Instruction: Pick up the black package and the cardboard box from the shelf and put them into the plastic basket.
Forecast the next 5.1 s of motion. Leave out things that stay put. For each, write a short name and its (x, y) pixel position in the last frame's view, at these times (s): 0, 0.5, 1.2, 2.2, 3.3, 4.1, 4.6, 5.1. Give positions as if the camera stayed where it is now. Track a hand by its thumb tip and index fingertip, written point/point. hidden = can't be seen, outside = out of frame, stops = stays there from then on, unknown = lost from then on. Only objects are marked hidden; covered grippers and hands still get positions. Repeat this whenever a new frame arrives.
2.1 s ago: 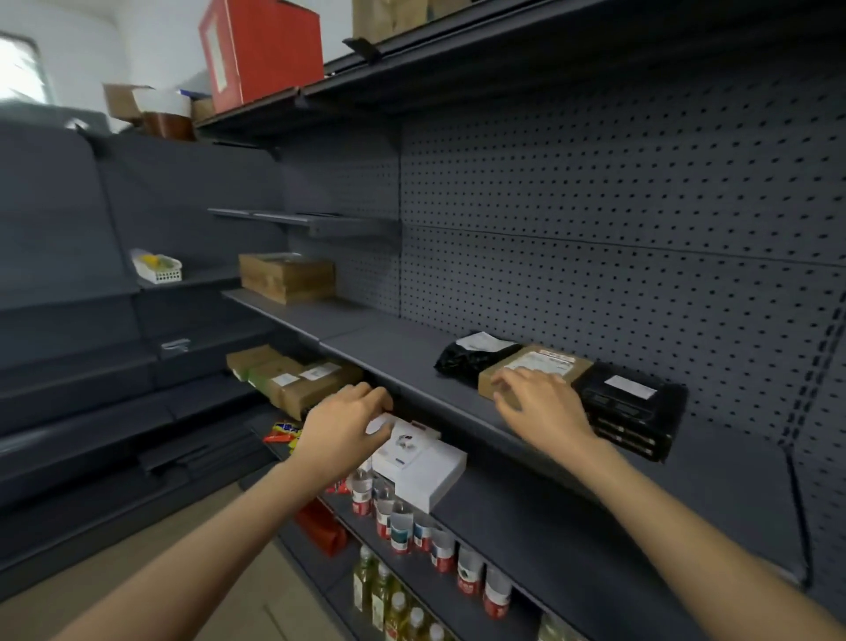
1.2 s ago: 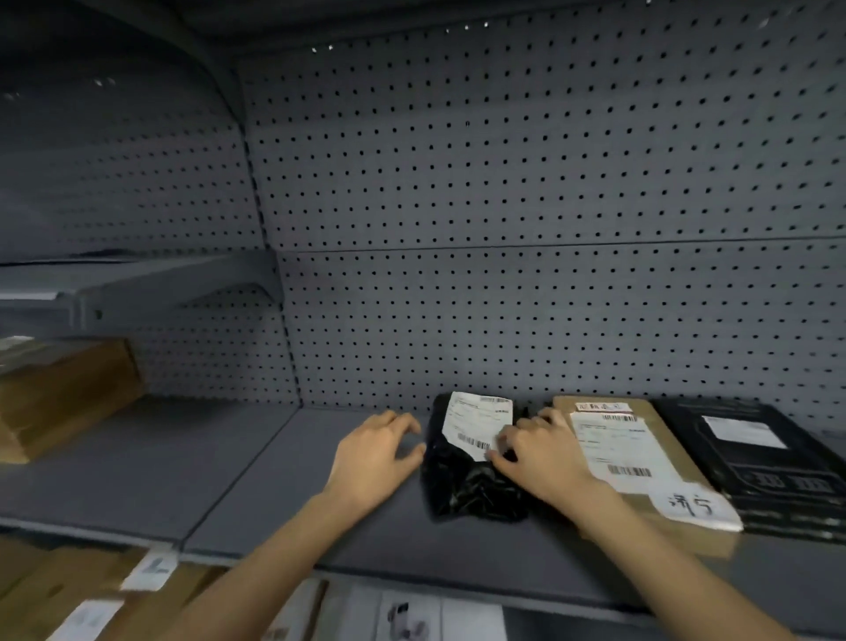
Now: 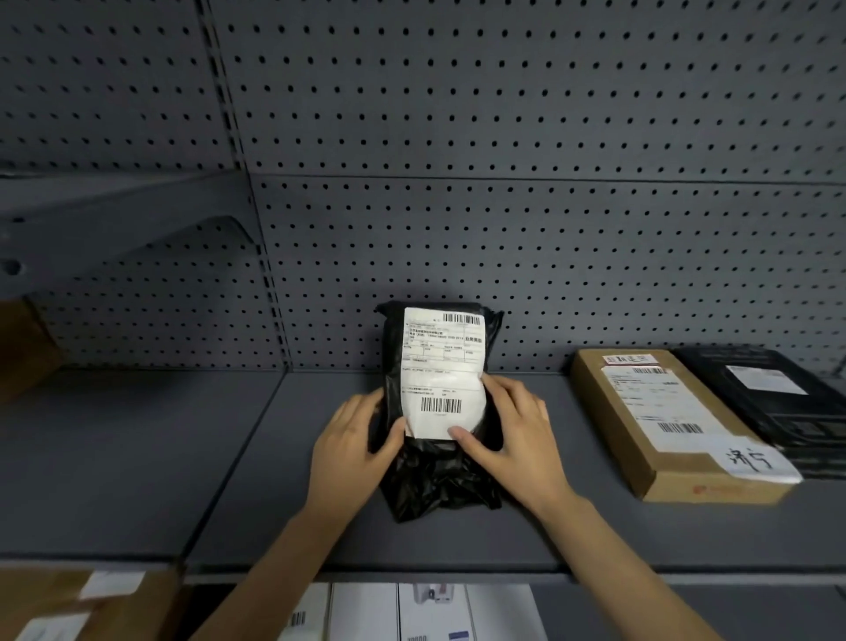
black plastic mailer bag: (440, 410) (430, 434) (381, 442) (372, 434) (372, 434) (372, 434) hidden hidden
flat brown cardboard box: (674, 423) (674, 423) (674, 423) (670, 423) (591, 388) (745, 369) outside hidden
left hand: (404, 418)/(392, 388) (394, 415)/(381, 390) (366, 417)/(354, 401) (627, 412)/(636, 401) (565, 399)/(529, 368) (621, 392)/(606, 362) outside outside
right hand: (451, 426)/(477, 371) (453, 427)/(468, 376) (429, 439)/(436, 400) (726, 425)/(723, 413) (645, 412)/(638, 372) (834, 406)/(834, 371) outside unknown

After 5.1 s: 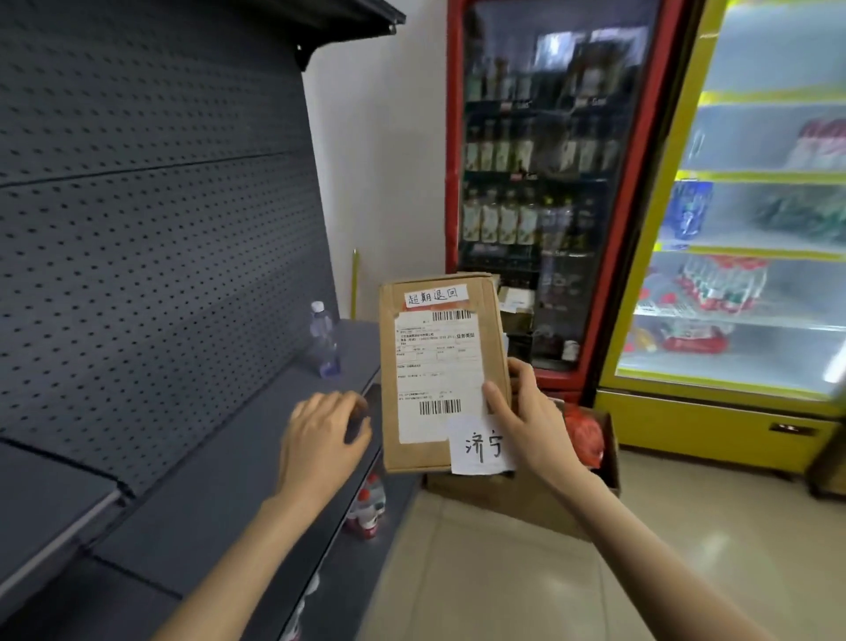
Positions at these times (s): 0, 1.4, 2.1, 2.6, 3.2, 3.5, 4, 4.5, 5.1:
flat brown cardboard box: (443, 373) (517, 263) (514, 282) (514, 287) (512, 291) (513, 292) (513, 292) hidden hidden
left hand: (362, 424)/(358, 418) (488, 272)/(487, 268) (489, 279)/(489, 277) (493, 280)/(493, 279) (492, 283)/(493, 282) (487, 279)/(488, 277) (437, 247)/(434, 249) (366, 260)/(365, 255) (209, 442)/(198, 432)
right hand: (483, 384)/(495, 358) (531, 261)/(538, 262) (530, 273)/(536, 278) (532, 278)/(533, 284) (514, 290)/(516, 290) (512, 284)/(514, 281) (460, 241)/(458, 241) (387, 240)/(386, 238) (247, 354)/(235, 355)

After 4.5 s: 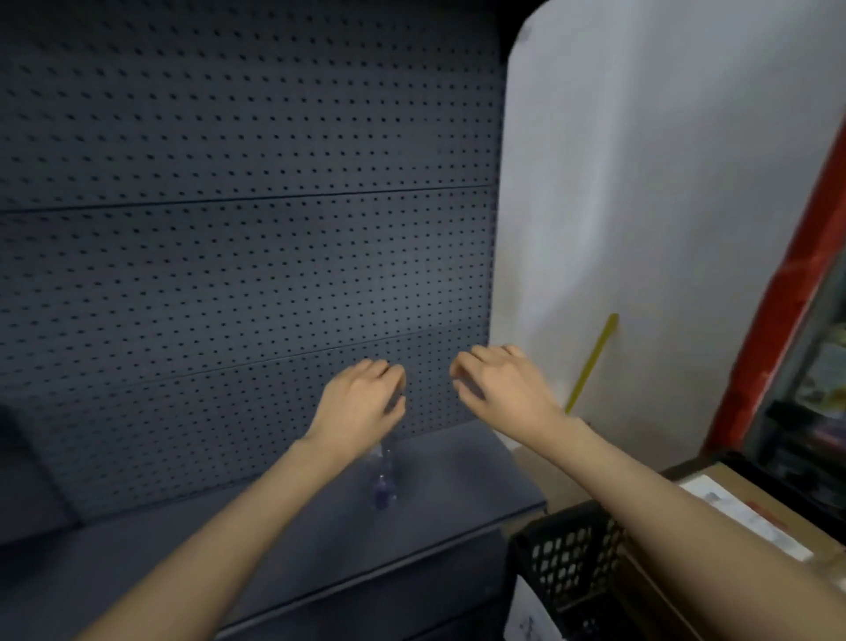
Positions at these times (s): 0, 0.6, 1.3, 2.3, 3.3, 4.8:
left hand: (395, 406)/(390, 399) outside outside outside outside outside
right hand: (460, 385)/(463, 381) outside outside outside outside outside

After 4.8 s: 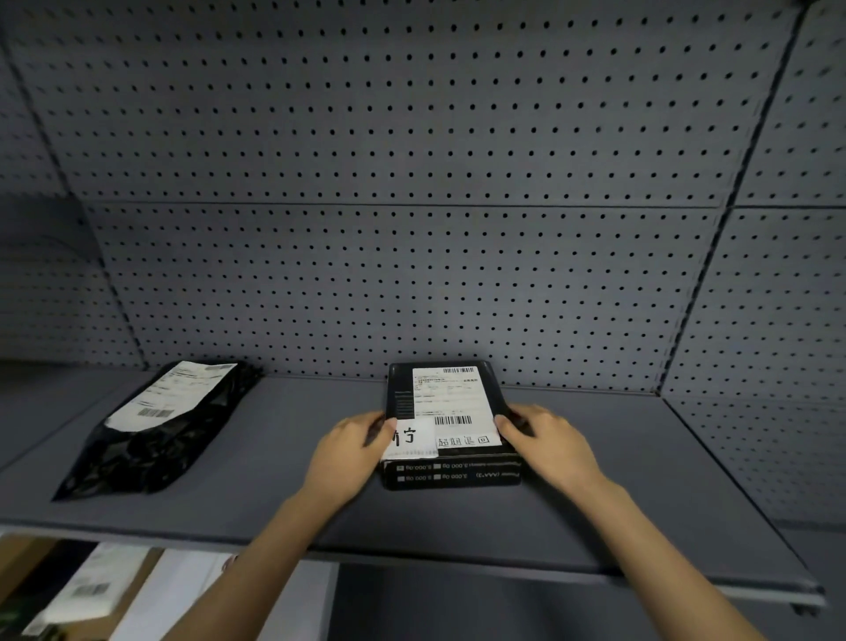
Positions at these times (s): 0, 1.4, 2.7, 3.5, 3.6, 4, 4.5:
flat black box: (448, 420) (643, 405) hidden outside outside outside outside
left hand: (391, 418)/(394, 416) (523, 416)/(521, 409) outside outside outside outside outside
right hand: (497, 416)/(499, 404) (721, 430)/(732, 415) unknown

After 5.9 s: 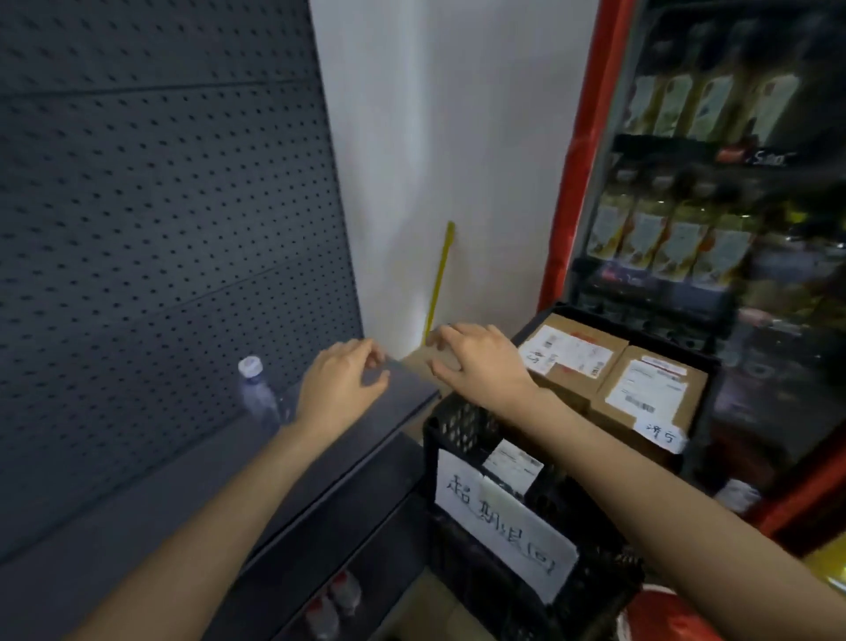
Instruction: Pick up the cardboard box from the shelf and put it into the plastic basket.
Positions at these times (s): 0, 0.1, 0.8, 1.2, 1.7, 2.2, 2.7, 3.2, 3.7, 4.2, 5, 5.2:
left hand: (386, 373)/(380, 367) (330, 403)/(324, 395) unknown
right hand: (428, 353)/(431, 338) (376, 368)/(378, 352) unknown

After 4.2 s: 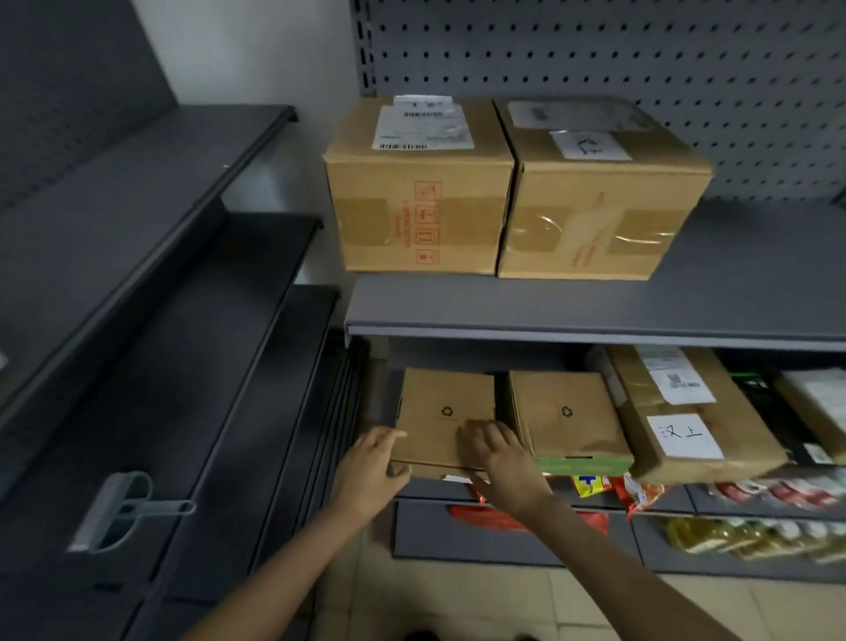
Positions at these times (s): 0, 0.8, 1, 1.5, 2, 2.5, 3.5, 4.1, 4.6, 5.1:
small cardboard box with green sides: (444, 419) (439, 419) (460, 410) (470, 386) (410, 407) (423, 420) (421, 436) (497, 429) (788, 496) outside
left hand: (413, 462)/(407, 428) (420, 458)/(396, 408) (440, 462)/(416, 413) (481, 403)/(485, 382) (368, 413)/(369, 391) (380, 423)/(370, 402) (369, 455)/(366, 418) (423, 432)/(435, 406) (653, 465)/(660, 451) outside
right hand: (474, 492)/(466, 438) (467, 476)/(489, 435) (483, 460)/(505, 407) (476, 440)/(495, 384) (467, 446)/(466, 413) (468, 433)/(469, 408) (445, 433)/(467, 426) (540, 434)/(559, 426) outside outside

